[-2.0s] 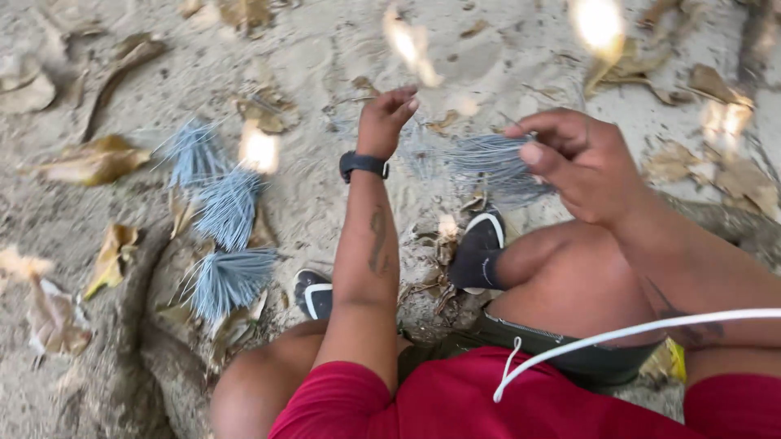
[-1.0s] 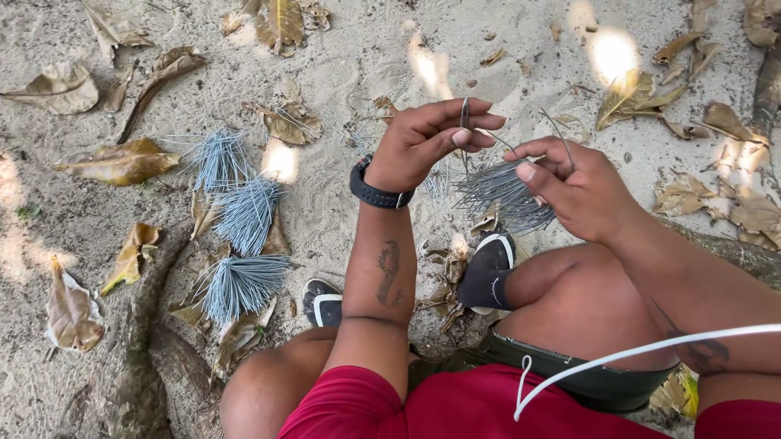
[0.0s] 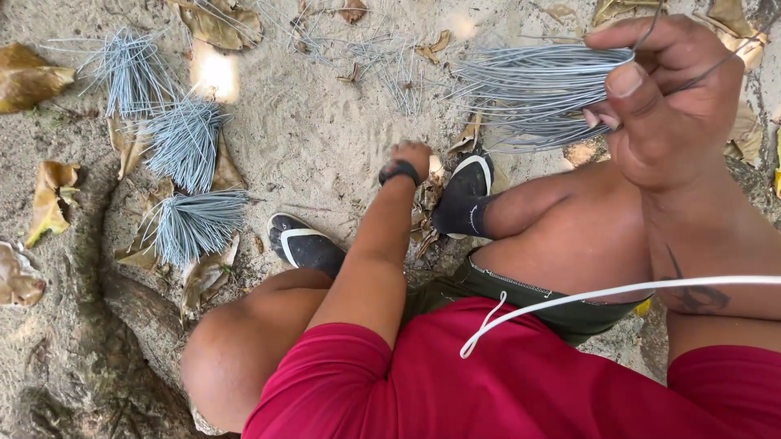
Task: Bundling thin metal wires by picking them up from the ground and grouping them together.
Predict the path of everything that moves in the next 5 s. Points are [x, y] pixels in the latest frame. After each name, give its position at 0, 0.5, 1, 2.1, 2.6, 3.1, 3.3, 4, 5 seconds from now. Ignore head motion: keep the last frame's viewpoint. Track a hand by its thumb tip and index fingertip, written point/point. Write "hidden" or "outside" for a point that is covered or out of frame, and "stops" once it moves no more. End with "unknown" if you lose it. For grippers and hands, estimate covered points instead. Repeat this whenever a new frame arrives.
bundle of bent metal wires: [547, 94] [540, 99] [523, 95] [518, 108] [521, 92] [523, 78] [577, 49] [560, 77] [521, 103]
left hand: [420, 167]/[428, 151] [413, 150]/[412, 151] [427, 131]/[422, 133] [523, 73]/[534, 39] [531, 42]/[529, 28] [412, 49]/[407, 55] [389, 125]/[390, 107] [417, 64]/[417, 65] [382, 134]/[386, 116]
right hand: [617, 78]/[601, 42] [601, 70]/[588, 40] [579, 70]/[561, 42] [547, 58]/[534, 28] [523, 49]/[510, 39] outside/[589, 35] [676, 3]/[682, 17] outside/[652, 11] outside/[564, 60]

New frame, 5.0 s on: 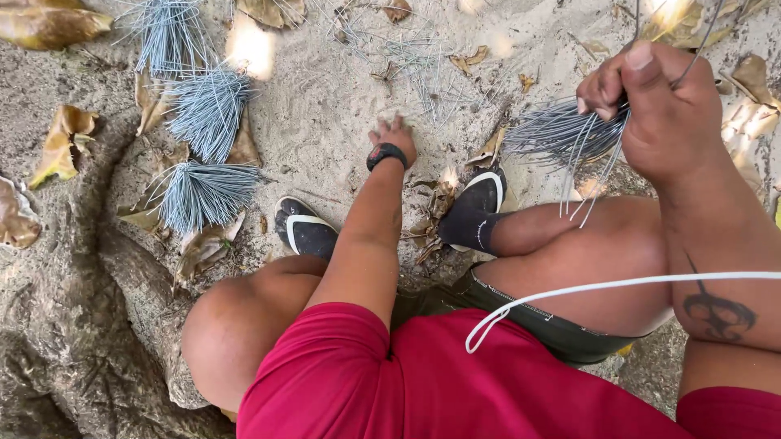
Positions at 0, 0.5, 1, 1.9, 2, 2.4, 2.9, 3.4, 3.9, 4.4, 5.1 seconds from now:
bundle of bent metal wires: [567, 134] [571, 147] [572, 140] [579, 153] [584, 150] [576, 142] [577, 137] [577, 139] [578, 143] [580, 146] [569, 156]
thin bent metal wire: hidden hidden hidden [593, 20] [583, 32] [570, 69] [559, 65] [557, 65] [560, 66] [562, 70] hidden
left hand: [403, 146]/[408, 130] [405, 143]/[411, 127] [413, 141]/[413, 133] [570, 37]/[582, 24] [567, 44]/[582, 30] [536, 81]/[536, 69] [431, 160]/[432, 146] [423, 134]/[418, 134] [429, 97]/[442, 78] [472, 71]/[473, 65] [491, 32]/[487, 21]
right hand: [638, 53]/[611, 104] [657, 59]/[629, 107] [663, 53]/[635, 102] [646, 57]/[610, 54] [656, 49]/[621, 31] [695, 40]/[624, 71] [683, 44]/[638, 86] [677, 48]/[635, 88] [682, 47]/[638, 86] [681, 53]/[639, 94] [631, 66]/[602, 108]

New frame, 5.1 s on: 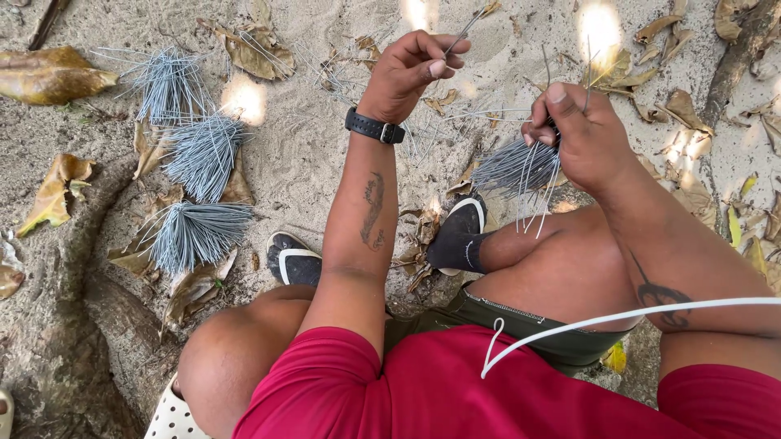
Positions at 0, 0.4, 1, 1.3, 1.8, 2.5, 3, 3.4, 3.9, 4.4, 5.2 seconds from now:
bundle of bent metal wires: [519, 166] [516, 167] [517, 160] [526, 171] [525, 179] [528, 179] [523, 175] [515, 168] [514, 163] [538, 153] [544, 149]
thin bent metal wire: [456, 43] [512, 85] [520, 114] hidden hidden hidden hidden hidden hidden hidden hidden
thin bent metal wire: hidden hidden hidden hidden [477, 96] [494, 101] [489, 104] [495, 108] [524, 125] hidden hidden
left hand: [442, 69]/[438, 60] [483, 104]/[477, 95] [474, 96]/[474, 90] [466, 69]/[471, 58] [406, 67]/outside [373, 61]/outside [405, 48]/outside [454, 55]/[509, 13] [489, 81]/[511, 1] [441, 58]/[437, 40] [369, 181]/[369, 179]
right hand: [555, 88]/[539, 124] [554, 86]/[532, 81] [609, 97]/[570, 127] [573, 96]/[546, 124] [521, 121]/[517, 144] [521, 130]/[517, 152] [517, 132]/[513, 149] [516, 130]/[516, 120] [534, 123]/[529, 91] [611, 100]/[578, 122] [627, 100]/[593, 123]

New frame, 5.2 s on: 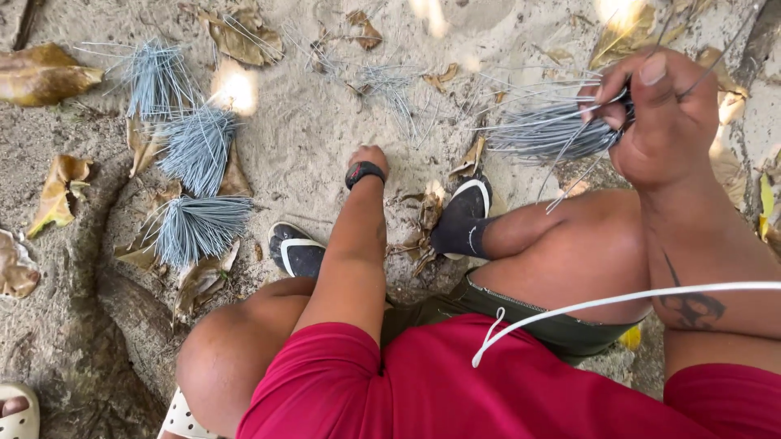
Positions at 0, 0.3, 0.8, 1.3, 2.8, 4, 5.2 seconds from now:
bundle of bent metal wires: [555, 129] [550, 132] [546, 147] [547, 147] [537, 151] [538, 147] [540, 137]
thin bent metal wire: hidden hidden [474, 85] [551, 72] hidden hidden hidden
left hand: [373, 160]/[374, 157] [390, 120]/[385, 117] [487, 55]/[494, 59] [527, 95]/[511, 98] [379, 72]/[374, 58] [500, 117]/[517, 75] [398, 168]/[387, 158]
right hand: [653, 72]/[613, 98] [632, 70]/[598, 100] [580, 84]/[560, 116] [588, 77]/[571, 64] [597, 93]/[563, 119] [601, 79]/[555, 89] [627, 88]/[591, 107]

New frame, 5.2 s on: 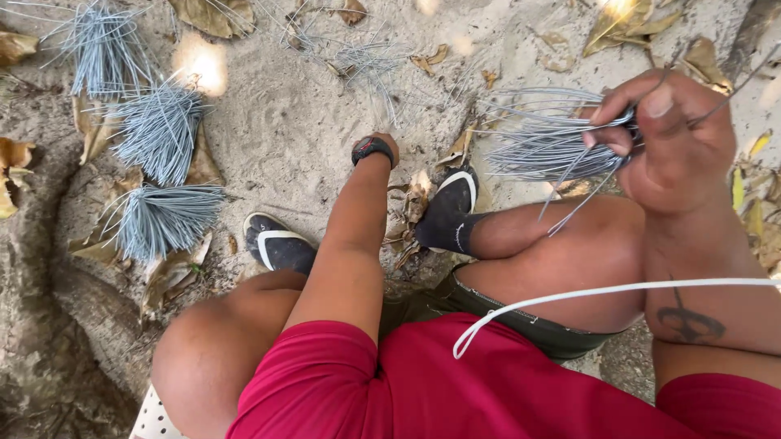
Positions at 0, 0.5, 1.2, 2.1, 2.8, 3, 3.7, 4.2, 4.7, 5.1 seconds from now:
bundle of bent metal wires: [555, 141] [549, 150] [557, 137] [562, 144] [551, 153] [550, 160] [544, 146] [539, 144] [539, 145] [543, 150]
thin bent metal wire: hidden hidden hidden hidden [512, 59] [548, 68] hidden hidden hidden hidden
left hand: [390, 155]/[378, 142] [409, 142]/[402, 119] [353, 122]/[344, 120] [375, 58]/[374, 60] [483, 86]/[538, 25] [503, 103]/[552, 47] [384, 112]/[392, 97] [364, 131]/[346, 122] [359, 126]/[366, 118] [385, 91]/[387, 87]
right hand: [658, 99]/[611, 114] [654, 110]/[612, 120] [660, 103]/[619, 117] [625, 101]/[584, 117] [604, 97]/[576, 100] [600, 104]/[584, 63] [646, 101]/[593, 121] [627, 99]/[583, 121] [622, 99]/[578, 121] [616, 107]/[574, 127]

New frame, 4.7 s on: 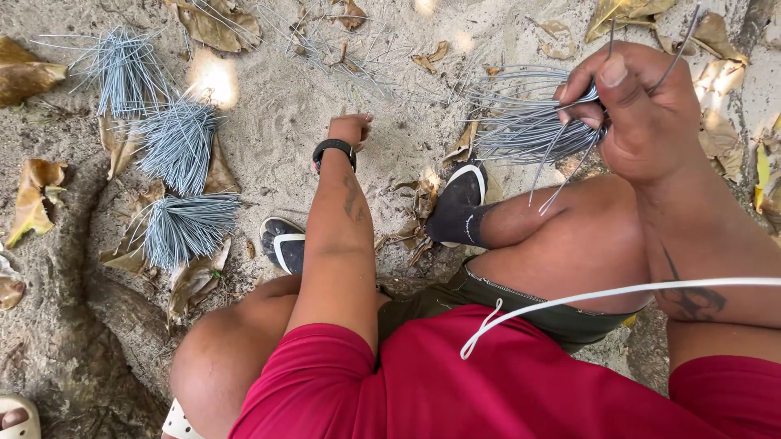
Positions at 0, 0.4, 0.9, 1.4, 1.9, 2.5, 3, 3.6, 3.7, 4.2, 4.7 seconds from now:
bundle of bent metal wires: [535, 122] [539, 127] [529, 141] [527, 144] [526, 134] [544, 136] [561, 130] [557, 147] [548, 151] [562, 148] [572, 119]
thin bent metal wire: hidden [389, 79] [437, 17] [505, 53] hidden hidden hidden hidden hidden hidden hidden
thin bent metal wire: hidden hidden hidden hidden hidden hidden hidden [503, 63] [490, 56] [527, 62] hidden
left hand: [365, 125]/[371, 117] [386, 88]/[388, 84] [430, 53]/[427, 22] [486, 85]/[502, 49] [444, 68]/[437, 31] [385, 147]/[386, 146] [401, 28]/[395, 31] [483, 45]/[471, 33] [484, 41]/[468, 24] [504, 39]/[499, 39] [439, 145]/[432, 121]
right hand: [611, 67]/[572, 94] [605, 75]/[569, 101] [569, 89]/[546, 114] [553, 91]/[537, 111] [604, 86]/[559, 97] [607, 80]/[565, 100] [605, 82]/[562, 104] [566, 105]/[545, 110] [566, 110]/[550, 109] [607, 106]/[582, 93] [702, 121]/[656, 122]

